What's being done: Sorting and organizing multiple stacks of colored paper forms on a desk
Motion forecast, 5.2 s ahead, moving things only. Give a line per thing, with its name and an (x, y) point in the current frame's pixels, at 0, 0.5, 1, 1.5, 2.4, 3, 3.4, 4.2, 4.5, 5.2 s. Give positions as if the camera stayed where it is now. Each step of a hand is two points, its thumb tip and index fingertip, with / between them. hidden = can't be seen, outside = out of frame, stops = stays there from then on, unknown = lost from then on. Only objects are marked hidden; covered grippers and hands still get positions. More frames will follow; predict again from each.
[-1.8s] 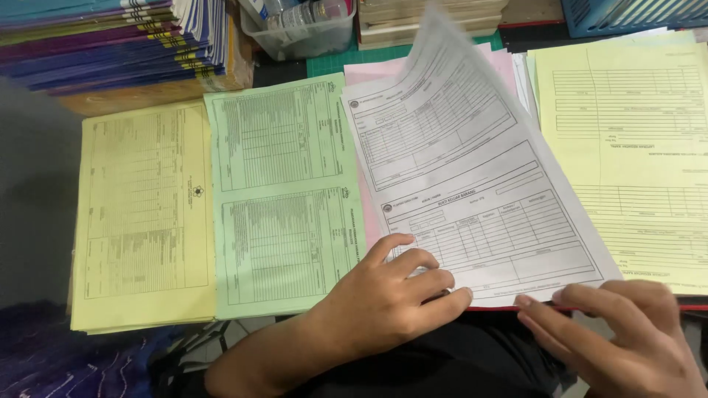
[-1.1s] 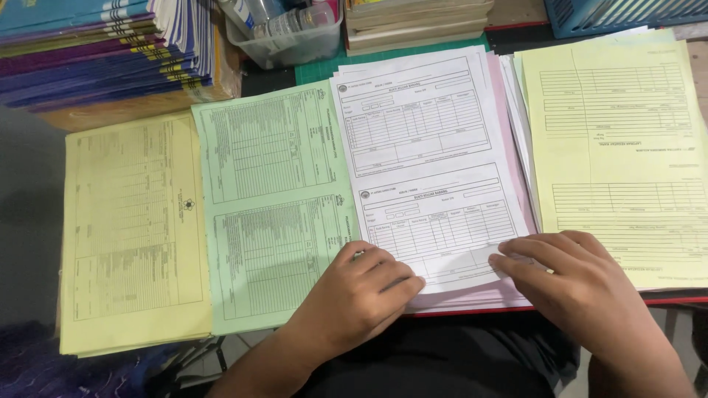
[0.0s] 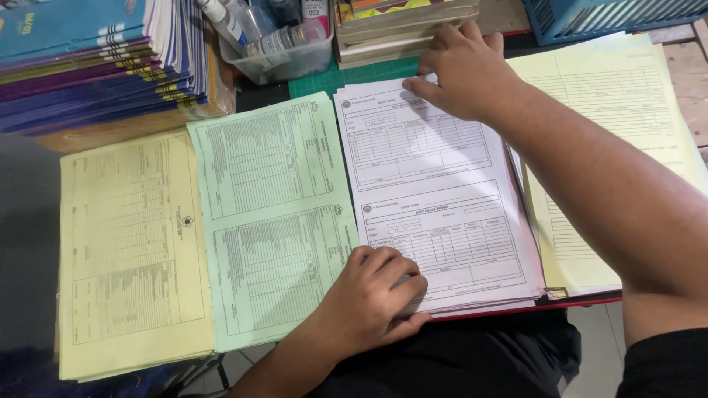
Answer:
yellow lined form: (614, 149) (614, 149) (619, 163) (619, 171) (493, 219) (335, 280) (81, 260) (84, 258) (94, 255) (124, 241)
left hand: (431, 311)/(418, 288) (432, 315)/(418, 287) (433, 313)/(417, 285) (426, 297)/(410, 279) (293, 255)/(241, 198) (252, 334)/(259, 308) (97, 332)/(90, 329) (77, 359)/(96, 324) (99, 353)/(115, 314) (138, 328)/(141, 303)
right hand: (405, 84)/(419, 78) (570, 240)/(566, 205) (622, 302)/(598, 273) (635, 287)/(666, 300) unknown

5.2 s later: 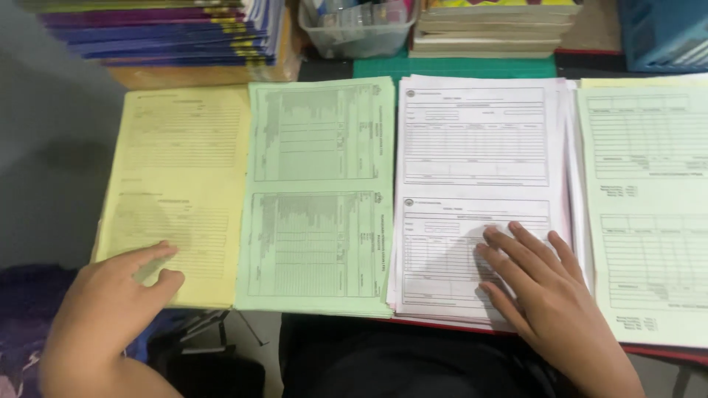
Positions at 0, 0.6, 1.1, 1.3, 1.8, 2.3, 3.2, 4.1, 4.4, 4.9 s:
green printed form: (653, 199) (679, 209) (669, 206) (673, 206) (670, 208) (549, 204) (282, 194) (297, 206) (307, 201) (310, 197)
left hand: (170, 275)/(176, 253) (324, 275)/(325, 261) (335, 272)/(340, 262) (340, 270)/(343, 259) (341, 271)/(344, 257) (329, 258)/(307, 203) (270, 260)/(234, 233) (240, 315)/(291, 280) (271, 308)/(308, 268) (312, 307)/(322, 262)
right hand: (491, 288)/(484, 250) (653, 354)/(640, 328) (671, 348)/(667, 324) (664, 338)/(662, 321) outside/(692, 320) unknown

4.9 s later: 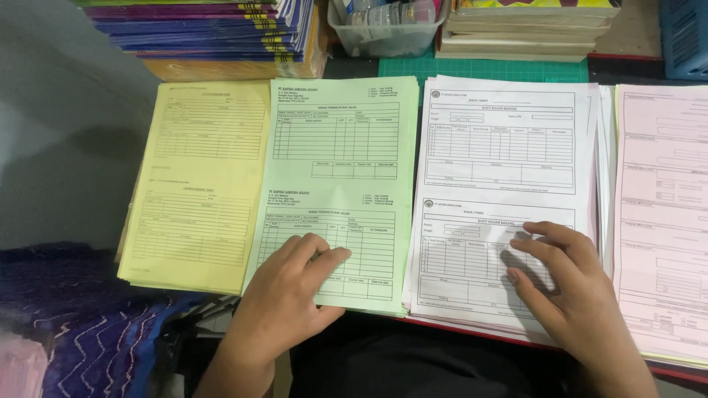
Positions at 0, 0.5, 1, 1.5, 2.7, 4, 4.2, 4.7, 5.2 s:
pink printed form: (667, 213) (667, 213) (667, 213) (667, 213) outside (497, 251) (490, 255) (482, 274) (364, 197)
left hand: (330, 300)/(343, 256) (352, 309)/(351, 264) (361, 314)/(351, 261) (361, 287)/(335, 273) (358, 284)/(336, 270) (342, 266)/(341, 241) (344, 276)/(340, 250) (343, 284)/(347, 267) (276, 258)/(251, 257)
right hand: (516, 275)/(515, 244) (506, 276)/(504, 253) (509, 278)/(509, 258) (662, 362)/(660, 333) outside (675, 320)/(620, 340) (696, 330)/(664, 310) (654, 322)/(663, 306) (565, 323)/(575, 269)

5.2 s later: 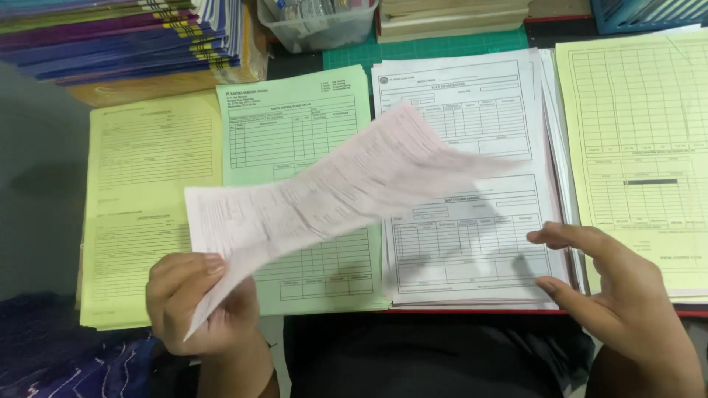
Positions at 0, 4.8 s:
white printed forms: (461, 181) (394, 152)
pink printed form: (332, 193) (601, 260)
left hand: (247, 271)/(221, 275) (364, 233)/(327, 228)
right hand: (545, 285)/(547, 231) (678, 393)/(661, 304)

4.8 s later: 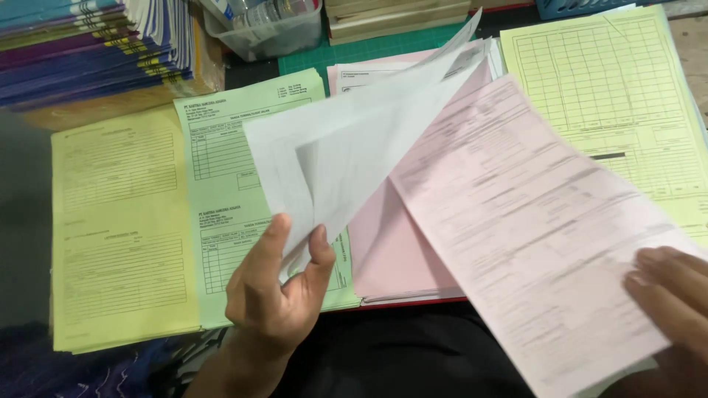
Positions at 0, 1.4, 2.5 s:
white printed forms: (348, 149) (407, 180) (413, 175)
pink printed form: (553, 238) (401, 63) hidden
left hand: (320, 233)/(278, 232) (416, 260)/(428, 253) (389, 305)/(376, 229)
right hand: (629, 357)/(606, 275) (458, 275)/(444, 255) (537, 265)/(534, 232)

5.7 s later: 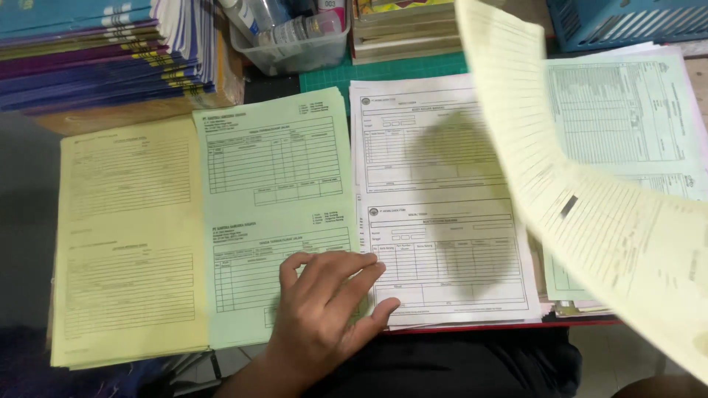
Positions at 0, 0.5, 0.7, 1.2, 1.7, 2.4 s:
yellow grid form with black bar: hidden hidden (424, 280) (80, 278) (70, 267) (94, 256)
left hand: (397, 297)/(377, 267) (295, 299)/(242, 282) (304, 321)/(322, 308) (31, 358)/(50, 343) (31, 359)/(34, 334) (70, 325)/(64, 316)

